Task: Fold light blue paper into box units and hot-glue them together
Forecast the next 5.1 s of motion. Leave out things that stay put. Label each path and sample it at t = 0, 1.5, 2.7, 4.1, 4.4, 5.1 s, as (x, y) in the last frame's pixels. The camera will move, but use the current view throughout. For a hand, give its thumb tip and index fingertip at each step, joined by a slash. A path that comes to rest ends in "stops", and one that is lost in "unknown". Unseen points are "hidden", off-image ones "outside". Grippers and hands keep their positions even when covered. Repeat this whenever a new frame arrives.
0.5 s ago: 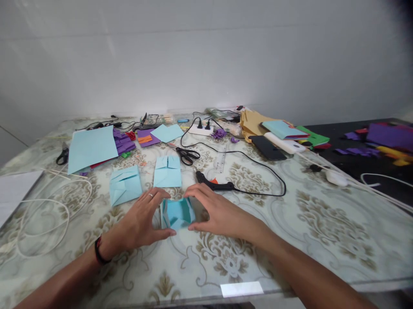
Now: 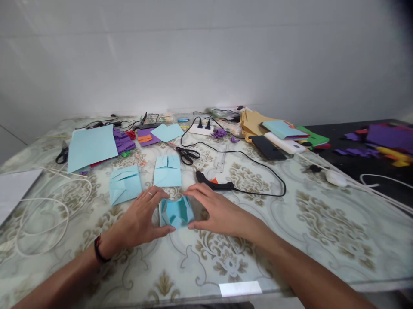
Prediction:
open light blue paper box: (176, 213) (179, 214) (169, 228) (166, 223) stops
black hot glue gun: (212, 184) (207, 186) (200, 214) (202, 213) (202, 212) (204, 205)
left hand: (172, 226)/(171, 199) (168, 206)/(175, 198) (165, 206)/(172, 211) (162, 204)/(170, 207) stops
right hand: (188, 229)/(182, 197) (216, 193)/(211, 187) (200, 216)/(207, 222) (203, 216)/(212, 218) (203, 216)/(212, 218) (197, 210)/(210, 213)

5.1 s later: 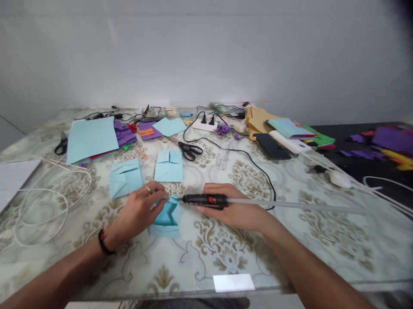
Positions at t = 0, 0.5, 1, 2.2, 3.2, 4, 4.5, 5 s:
open light blue paper box: (165, 216) (166, 216) (169, 215) (175, 231) (172, 230) (174, 235) (167, 237) (167, 237)
black hot glue gun: (206, 201) (207, 200) (206, 197) (205, 188) stops
left hand: (164, 197)/(168, 201) (165, 196)/(168, 201) (164, 197)/(169, 202) (168, 214)/(173, 220) (166, 210)/(178, 202) (175, 220)/(185, 208) (163, 200)/(167, 200) (153, 181)/(145, 201)
right hand: (199, 206)/(213, 210) (199, 206)/(212, 210) (198, 203)/(207, 207) (186, 211)/(177, 204) (192, 196)/(186, 196) (181, 215)/(178, 210) (184, 211)/(183, 215) (177, 221)/(175, 220)

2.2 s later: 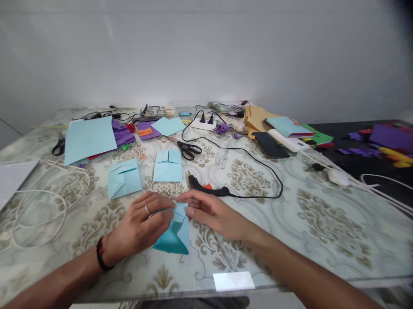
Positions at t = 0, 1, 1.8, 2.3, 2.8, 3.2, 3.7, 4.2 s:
open light blue paper box: (174, 231) (171, 230) (173, 235) (166, 238) (166, 238) (172, 228) (169, 223) (168, 218)
left hand: (167, 214)/(172, 220) (164, 210)/(177, 201) (174, 220)/(184, 208) (162, 200)/(166, 200) (151, 182)/(143, 202) (159, 190)/(158, 194) (160, 204)/(165, 202) (157, 202)/(161, 203)
right hand: (184, 211)/(176, 204) (191, 196)/(185, 195) (180, 215)/(177, 210) (183, 211)/(182, 215) (176, 221)/(174, 220) (183, 207)/(182, 211) (187, 205)/(187, 210) (213, 199)/(204, 188)

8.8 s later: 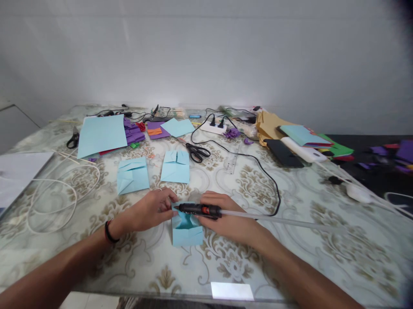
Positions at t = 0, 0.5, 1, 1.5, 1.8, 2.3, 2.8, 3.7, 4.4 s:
open light blue paper box: (187, 225) (189, 225) (189, 223) (189, 223) (189, 222) (188, 224) (188, 223) (191, 218) (195, 237)
black hot glue gun: (201, 209) (203, 209) (203, 211) (205, 208) (204, 208) (204, 207) (209, 203) (214, 186) (219, 185)
left hand: (176, 212)/(177, 205) (175, 207)/(174, 208) (174, 205)/(173, 212) (173, 205)/(173, 211) (174, 205)/(174, 211) (175, 205)/(174, 211) (173, 205)/(173, 210) (174, 205)/(175, 209) (184, 220)/(184, 222)
right hand: (201, 214)/(210, 218) (205, 214)/(213, 218) (205, 212)/(213, 217) (208, 211)/(213, 215) (208, 212)/(213, 217) (199, 211)/(209, 216) (201, 207)/(206, 211) (222, 190)/(215, 183) (193, 213)/(187, 212)

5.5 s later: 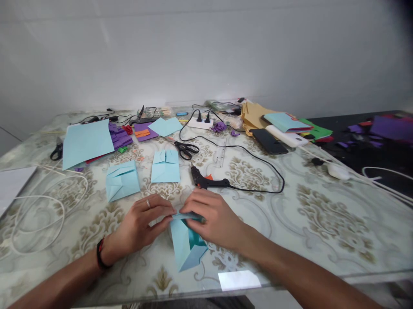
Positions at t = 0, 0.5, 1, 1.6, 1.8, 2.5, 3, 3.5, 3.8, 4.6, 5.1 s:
open light blue paper box: (188, 241) (187, 244) (188, 246) (188, 248) (189, 248) (190, 250) (186, 235) (185, 236) (185, 236) (183, 232) (185, 236)
left hand: (172, 216)/(177, 214) (173, 219)/(181, 220) (172, 220)/(179, 222) (171, 220)/(176, 224) stops
right hand: (184, 211)/(182, 218) (181, 215)/(182, 224) (184, 215)/(181, 224) (184, 217)/(181, 225) (184, 217)/(182, 225) (184, 222)/(184, 229) (187, 210)/(188, 218) (184, 222)/(187, 226) (182, 221)/(185, 221) (188, 199)/(190, 206) (188, 218)/(177, 216)

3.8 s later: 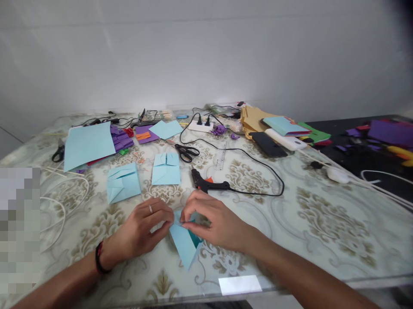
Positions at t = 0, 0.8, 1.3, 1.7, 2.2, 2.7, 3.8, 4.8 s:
open light blue paper box: (186, 239) (184, 234) (185, 239) (188, 244) (187, 245) (189, 252) (191, 256) (191, 256)
left hand: (171, 220)/(175, 225) (171, 219)/(175, 224) (173, 220)/(176, 224) (176, 222)/(178, 225) (173, 222)/(178, 224) (174, 226)/(179, 230) stops
right hand: (183, 223)/(186, 224) (189, 201)/(191, 209) (188, 220)/(178, 219) (182, 218)/(182, 224) (188, 216)/(186, 226) (186, 220)/(182, 229) (184, 225)/(179, 233) (185, 225)/(181, 233)

